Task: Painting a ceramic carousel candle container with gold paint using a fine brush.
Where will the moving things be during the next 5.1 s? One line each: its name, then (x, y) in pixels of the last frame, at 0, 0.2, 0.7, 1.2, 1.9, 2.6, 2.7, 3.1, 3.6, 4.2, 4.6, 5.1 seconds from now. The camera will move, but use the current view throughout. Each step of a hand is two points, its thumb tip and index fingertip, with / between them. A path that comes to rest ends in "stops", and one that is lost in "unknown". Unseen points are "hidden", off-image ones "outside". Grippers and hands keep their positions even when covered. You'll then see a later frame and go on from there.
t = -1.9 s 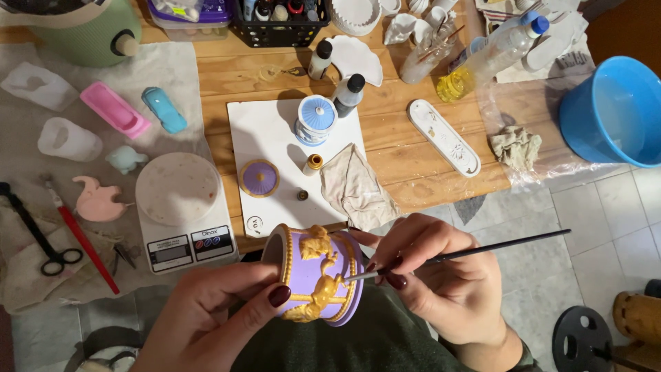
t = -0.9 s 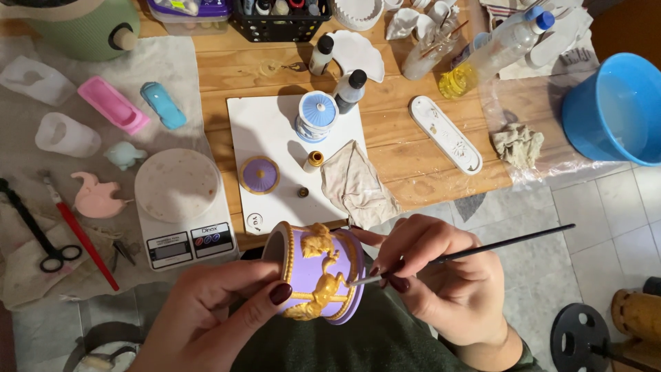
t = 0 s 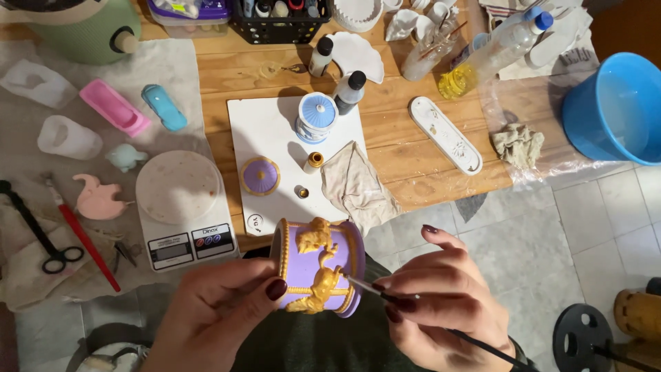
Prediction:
purple and gold ceramic carousel container: (318, 267) (319, 265) (319, 265) (319, 265) (318, 262) (318, 259) (318, 260) (321, 261) (289, 243) (254, 214) (260, 212) (281, 216)
fine black-handled paintbrush: (439, 324) (439, 323) (440, 320) (438, 329) (428, 335) (418, 339) (418, 340) (402, 344) (481, 243) (328, 201) (323, 199) (452, 213)
left hand: (271, 291)/(284, 267) (270, 291)/(282, 262) (268, 295)/(275, 259) (266, 296)/(274, 260) (282, 292)/(298, 276) (280, 294)/(296, 274) (282, 293)/(297, 276) (282, 287)/(301, 270) (244, 262)/(262, 234) (233, 235)/(245, 208) (234, 232)/(248, 206) (260, 256)/(268, 222)
right hand: (388, 304)/(410, 303) (386, 308)/(404, 304) (387, 306)/(406, 303) (385, 312)/(405, 313) (377, 321)/(401, 323) (373, 320)/(396, 322) (371, 321)/(393, 323) (366, 325)/(389, 330) (434, 233)/(443, 226) (315, 202)/(314, 197) (313, 201)/(312, 195) (413, 214)/(411, 201)

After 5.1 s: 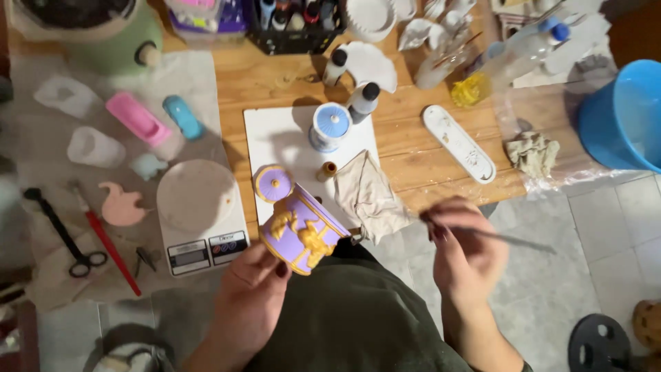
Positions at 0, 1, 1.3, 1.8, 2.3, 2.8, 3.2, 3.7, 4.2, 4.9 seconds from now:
purple and gold ceramic carousel container: (303, 229) (332, 266) (333, 267) (333, 267) (331, 266) (333, 268) (332, 266) stops
fine black-handled paintbrush: (477, 232) outside outside outside outside outside outside outside outside (468, 353)
left hand: (282, 269)/(291, 235) (319, 329)/(323, 294) (319, 329)/(323, 293) (320, 331)/(325, 295) (320, 331)/(322, 295) (321, 331)/(325, 293) (315, 325)/(321, 291) (317, 321)/(324, 282) (319, 319)/(330, 288) (319, 318)/(327, 278)
right hand: (435, 231)/(434, 218) (432, 351)/(455, 357) (432, 350)/(453, 358) (433, 346)/(453, 354) (435, 350)/(457, 357) (437, 341)/(457, 349) (430, 350)/(451, 352) (425, 365)/(446, 364) (404, 369)/(424, 361) (421, 350)/(428, 343)

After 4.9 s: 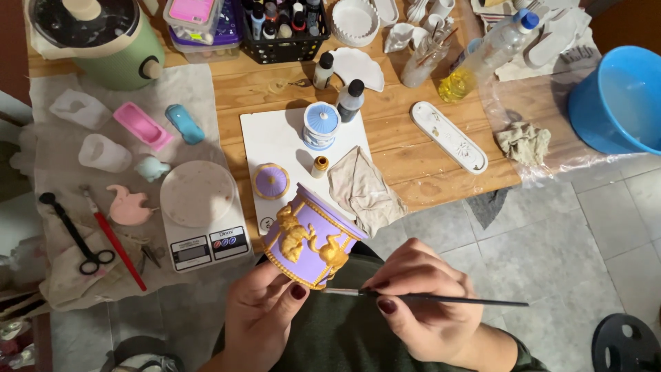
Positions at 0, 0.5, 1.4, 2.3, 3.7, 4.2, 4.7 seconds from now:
purple and gold ceramic carousel container: (312, 238) (312, 238) (310, 237) (285, 223) (295, 224) (319, 217) (314, 211)
fine black-handled paintbrush: (423, 297) (424, 297) (417, 320) (396, 196) (372, 185) (416, 261) (411, 277)
left hand: (298, 289)/(305, 253) (299, 287)/(308, 252) (296, 288)/(303, 255) (257, 246)/(269, 222) (277, 239)/(284, 219) (312, 250)/(320, 226) (314, 255)/(320, 230)
right hand: (382, 299)/(387, 290) (374, 293)/(382, 283) (375, 301)/(385, 291) (381, 201)/(381, 194) (355, 192)/(356, 187) (383, 255)/(385, 247) (379, 265)/(388, 254)

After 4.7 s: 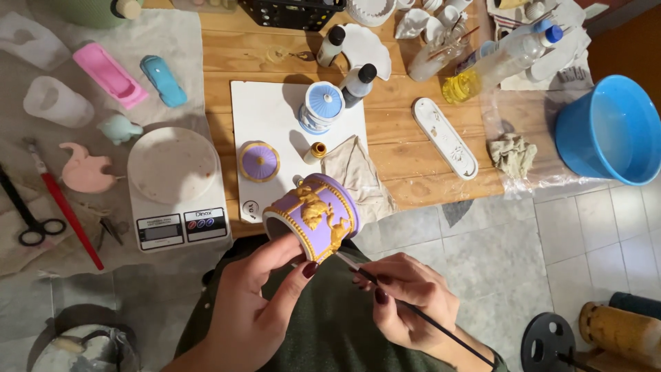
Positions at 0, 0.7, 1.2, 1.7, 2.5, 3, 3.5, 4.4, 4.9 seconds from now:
purple and gold ceramic carousel container: (312, 218) (312, 219) (314, 218) (315, 219) (316, 218) (280, 217) (255, 212) (277, 216) (308, 226)
fine black-handled paintbrush: (413, 308) (415, 307) (409, 308) (412, 307) (404, 313) (386, 197) (319, 188) (406, 207) (403, 280)
left hand: (307, 269)/(316, 239) (308, 269)/(314, 238) (308, 266)/(313, 235) (309, 263)/(316, 234) (306, 261)/(315, 232) (254, 230)/(267, 209) (226, 227)/(233, 211) (254, 229)/(268, 208) (284, 245)/(295, 221)
right hand: (378, 288)/(391, 279) (375, 288)/(389, 280) (375, 287)/(386, 278) (372, 289)/(383, 281) (368, 290)/(376, 283) (371, 199)/(370, 192) (313, 192)/(310, 186) (382, 210)/(382, 200) (377, 268)/(378, 262)

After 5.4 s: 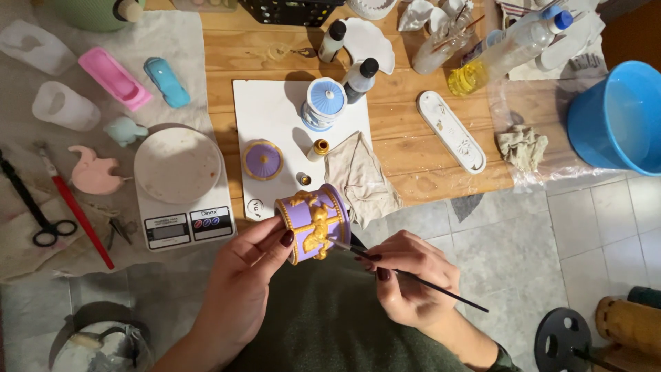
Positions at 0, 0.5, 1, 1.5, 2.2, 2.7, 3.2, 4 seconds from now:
fine black-handled paintbrush: (408, 276) (407, 276) (408, 270) (407, 276) (399, 289) (402, 282) (400, 284) (398, 291)
right hand: (380, 265)/(381, 259) (381, 265)/(381, 259) (386, 262)/(384, 255) (380, 266)/(379, 260) (372, 272)/(374, 265) (375, 270)/(375, 262) (375, 270)/(374, 263) (369, 275)/(368, 268)

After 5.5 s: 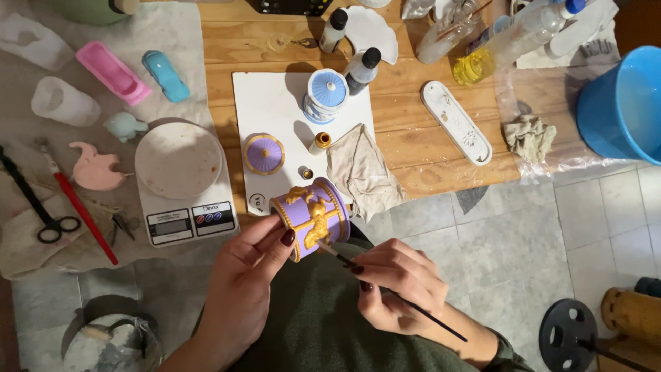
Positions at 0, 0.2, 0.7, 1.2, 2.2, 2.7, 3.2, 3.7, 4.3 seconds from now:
purple and gold ceramic carousel container: (312, 218) (312, 219) (312, 228) (327, 261) (271, 228) (284, 220) (287, 206) (402, 292) (456, 321)
fine black-handled paintbrush: (393, 291) (390, 296) (427, 213) (374, 201) (360, 200) (335, 191) (409, 170) outside outside
left hand: (291, 240)/(301, 211) (289, 240)/(299, 211) (274, 238)/(289, 208) (291, 269)/(315, 231) (265, 250)/(249, 202) (276, 244)/(267, 198) (279, 234)/(266, 180) (363, 308)/(415, 270) (400, 325)/(491, 318)
right hand: (367, 274)/(365, 266) (365, 276)/(365, 269) (410, 216)/(395, 201) (354, 283)/(341, 215) (349, 196)/(343, 190) (323, 188)/(321, 185) (380, 176)/(385, 169) outside outside

